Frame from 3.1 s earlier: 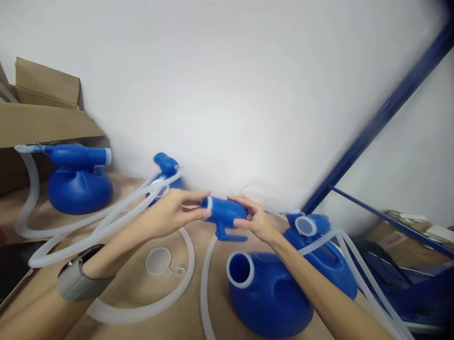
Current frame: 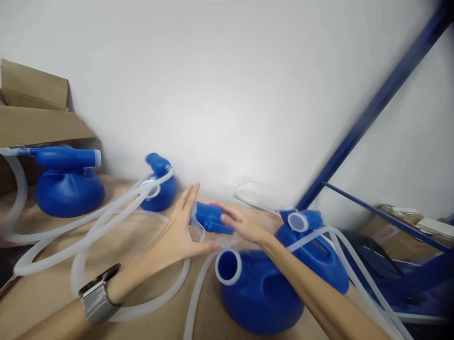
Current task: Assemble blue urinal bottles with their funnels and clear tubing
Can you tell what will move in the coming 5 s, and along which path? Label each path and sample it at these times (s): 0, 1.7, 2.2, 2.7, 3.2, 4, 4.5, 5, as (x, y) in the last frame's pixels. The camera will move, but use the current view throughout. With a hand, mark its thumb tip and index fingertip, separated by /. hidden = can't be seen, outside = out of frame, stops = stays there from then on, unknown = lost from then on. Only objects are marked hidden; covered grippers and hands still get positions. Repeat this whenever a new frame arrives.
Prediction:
blue funnel with handle: (212, 218) (215, 215) (210, 212) (219, 215) (216, 219) (214, 239) (211, 229) (198, 223)
clear funnel cap with strap: (195, 222) (211, 202) hidden hidden hidden hidden (196, 237) (185, 224)
left hand: (217, 239)/(196, 181) (209, 196)/(212, 204) (202, 205)/(201, 207) (209, 210)/(215, 205) (211, 212)/(212, 209) (213, 216)/(205, 231) (209, 222)/(213, 215) (192, 223)/(189, 207)
right hand: (218, 215)/(207, 202) (221, 193)/(211, 207) (210, 211)/(202, 200) (219, 218)/(213, 201) (216, 219)/(211, 204) (221, 227)/(220, 214) (215, 206)/(210, 206) (220, 235)/(225, 234)

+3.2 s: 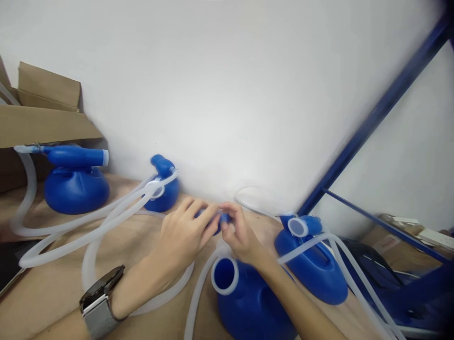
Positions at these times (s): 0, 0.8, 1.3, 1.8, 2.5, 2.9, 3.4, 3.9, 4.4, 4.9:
blue funnel with handle: (220, 221) (217, 241) (214, 232) (200, 226) (194, 214) stops
clear funnel cap with strap: hidden hidden (199, 238) (188, 226) (181, 217) stops
blue urinal bottle: (254, 304) (254, 304) (254, 304) (254, 304) (264, 307) (266, 307) (267, 301) (268, 301) (262, 298) (262, 299)
clear tubing with strap lid: (196, 297) (196, 297) (196, 297) (196, 297) (129, 299) (224, 270) (222, 282) (165, 310) (175, 301) (177, 305)
left hand: (215, 214)/(216, 212) (217, 218)/(209, 233) (212, 225)/(217, 217) (194, 225)/(192, 209) (203, 262)/(223, 223) (227, 279)/(240, 239) (233, 286)/(242, 243) (238, 288)/(241, 234) (235, 269)/(238, 269) (235, 263)/(235, 268)
right hand: (220, 221)/(216, 206) (224, 229)/(224, 217) (219, 208)/(214, 208) (221, 238)/(226, 238) (257, 265)/(254, 233) (261, 270)/(264, 279) (260, 267)/(270, 281) (257, 260)/(267, 277) (216, 307)/(227, 265) (216, 291)/(220, 260)

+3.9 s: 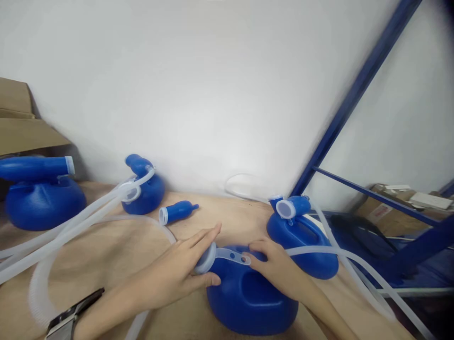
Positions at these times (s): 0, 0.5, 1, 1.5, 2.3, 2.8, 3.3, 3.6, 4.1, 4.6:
blue funnel with handle: (179, 212) (179, 212) (179, 212) (179, 212) (179, 212) (179, 212) (179, 212) (179, 214) (181, 205) (197, 226)
clear funnel cap with strap: (163, 216) (163, 216) (163, 216) (163, 216) (163, 216) (163, 216) (163, 216) (162, 212) (158, 203) (155, 219)
blue urinal bottle: (250, 293) (244, 290) (242, 290) (242, 293) (235, 303) (236, 304) (233, 306) (235, 306) (230, 293) (230, 293)
clear tubing with strap lid: (140, 319) (148, 309) (153, 311) (154, 311) (203, 270) (200, 271) (185, 250) (110, 276) (109, 276) (179, 261)
left hand: (217, 285)/(221, 228) (208, 267)/(216, 265) (207, 261)/(212, 265) (194, 281)/(215, 267) (206, 269)/(207, 281) (208, 266)/(205, 279) (206, 256)/(204, 228) (177, 222)/(169, 205) (171, 212)/(171, 191) (170, 224)/(181, 199)
right hand: (240, 251)/(252, 266) (195, 307)/(209, 261) (192, 293)/(202, 257) (220, 302)/(220, 281) (214, 263)/(206, 257) (213, 269)/(204, 258) (212, 259)/(209, 242) (221, 299)/(211, 239) (252, 247)/(245, 241) (267, 245)/(255, 247)

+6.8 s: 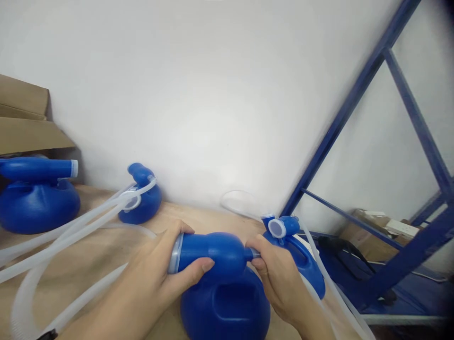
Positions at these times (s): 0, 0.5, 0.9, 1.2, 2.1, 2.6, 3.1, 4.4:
blue funnel with handle: (211, 256) (194, 222) (186, 218) (193, 224) (179, 219) (184, 221) (190, 223) (224, 233)
clear funnel cap with strap: (175, 255) (154, 222) (149, 220) (157, 230) (137, 221) (148, 225) (156, 232) (208, 241)
blue urinal bottle: (226, 306) (226, 306) (226, 306) (226, 306) (226, 306) (226, 306) (226, 306) (219, 283)
clear tubing with strap lid: (89, 295) (314, 249) (293, 233) (294, 236) (287, 227) (289, 229) (287, 226) (194, 307)
left hand: (207, 254)/(194, 244) (184, 217)/(177, 208) (177, 208)/(172, 209) (194, 240)/(176, 200) (181, 229)/(166, 200) (186, 232)/(172, 209) (189, 238)/(180, 214) (220, 255)/(209, 219)
right hand: (253, 257)/(241, 255) (246, 232)/(238, 220) (244, 206)/(234, 203) (246, 208)/(238, 209) (232, 223)/(224, 216) (231, 222)/(226, 212) (228, 220)/(226, 208) (226, 286)/(231, 246)

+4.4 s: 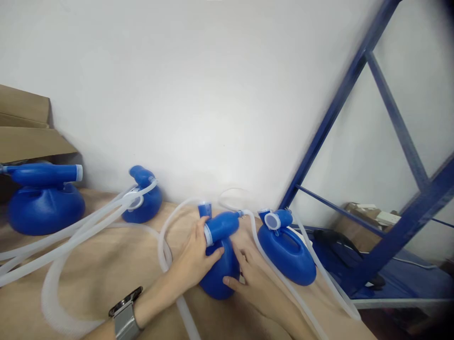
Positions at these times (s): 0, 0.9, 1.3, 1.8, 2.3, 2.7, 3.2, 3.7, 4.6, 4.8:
blue funnel with handle: (222, 227) (199, 194) (200, 193) (208, 195) stops
clear funnel cap with strap: (207, 234) (184, 193) (186, 193) (194, 195) stops
blue urinal bottle: (218, 269) (197, 219) (200, 218) (206, 221) (208, 216) stops
blue urinal bottle: (287, 254) (290, 261) (351, 254) (296, 270) (237, 288) (238, 290) (245, 294) (244, 296) stops
blue funnel with handle: (282, 219) (283, 221) (393, 201) (303, 215) (235, 226) (234, 231) (242, 238) (241, 234) (237, 241) (237, 239)
clear funnel cap with strap: (272, 221) (269, 222) (350, 191) (280, 209) (217, 225) (219, 233) (215, 244) (205, 254) hidden hidden
white plastic ring: hidden hidden hidden hidden hidden hidden (226, 241) (223, 234) (219, 244) (207, 235)
clear tubing with strap lid: (223, 194) (223, 194) (289, 141) (306, 208) (324, 281) stops
left hand: (219, 247)/(208, 215) (192, 240)/(209, 227) (191, 234)/(213, 224) (215, 233)/(215, 212) (220, 233)/(220, 212) (226, 247)/(227, 225) (222, 246)/(218, 242) (203, 260)/(203, 258) (216, 256)/(210, 255) (206, 247)/(199, 247)
right hand: (225, 274)/(229, 239) (283, 237)/(286, 228) (364, 216)/(445, 210) unknown

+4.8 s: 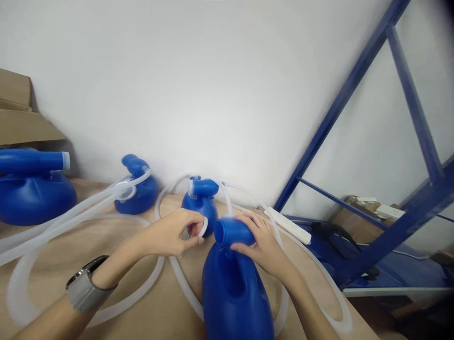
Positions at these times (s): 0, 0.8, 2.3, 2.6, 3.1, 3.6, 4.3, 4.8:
blue urinal bottle: (236, 293) (232, 292) (232, 292) (232, 292) (241, 287) (246, 288) (243, 291) (250, 290)
blue funnel with handle: (234, 232) (236, 233) (226, 228) (227, 232) (197, 210) (140, 245) (130, 240) (130, 240)
white plastic ring: (203, 227) hidden hidden hidden (209, 244) (209, 244) hidden hidden
clear tubing with strap lid: (326, 274) (283, 273) (285, 292) (284, 287) (284, 245) (284, 245) (287, 245) (289, 241)
left hand: (201, 239)/(193, 239) (231, 240)/(226, 223) (224, 238)/(212, 228) (222, 239)/(210, 228) (193, 206)/(182, 201) (144, 222)/(146, 214) (229, 225)/(229, 222) (212, 194)/(211, 196)
right hand: (229, 243)/(230, 218) (256, 214)/(253, 223) (242, 236)/(262, 242) (247, 224)/(244, 217) (235, 260)/(236, 216) (234, 256)/(231, 228) (232, 270)/(229, 241) (241, 267)/(219, 231)

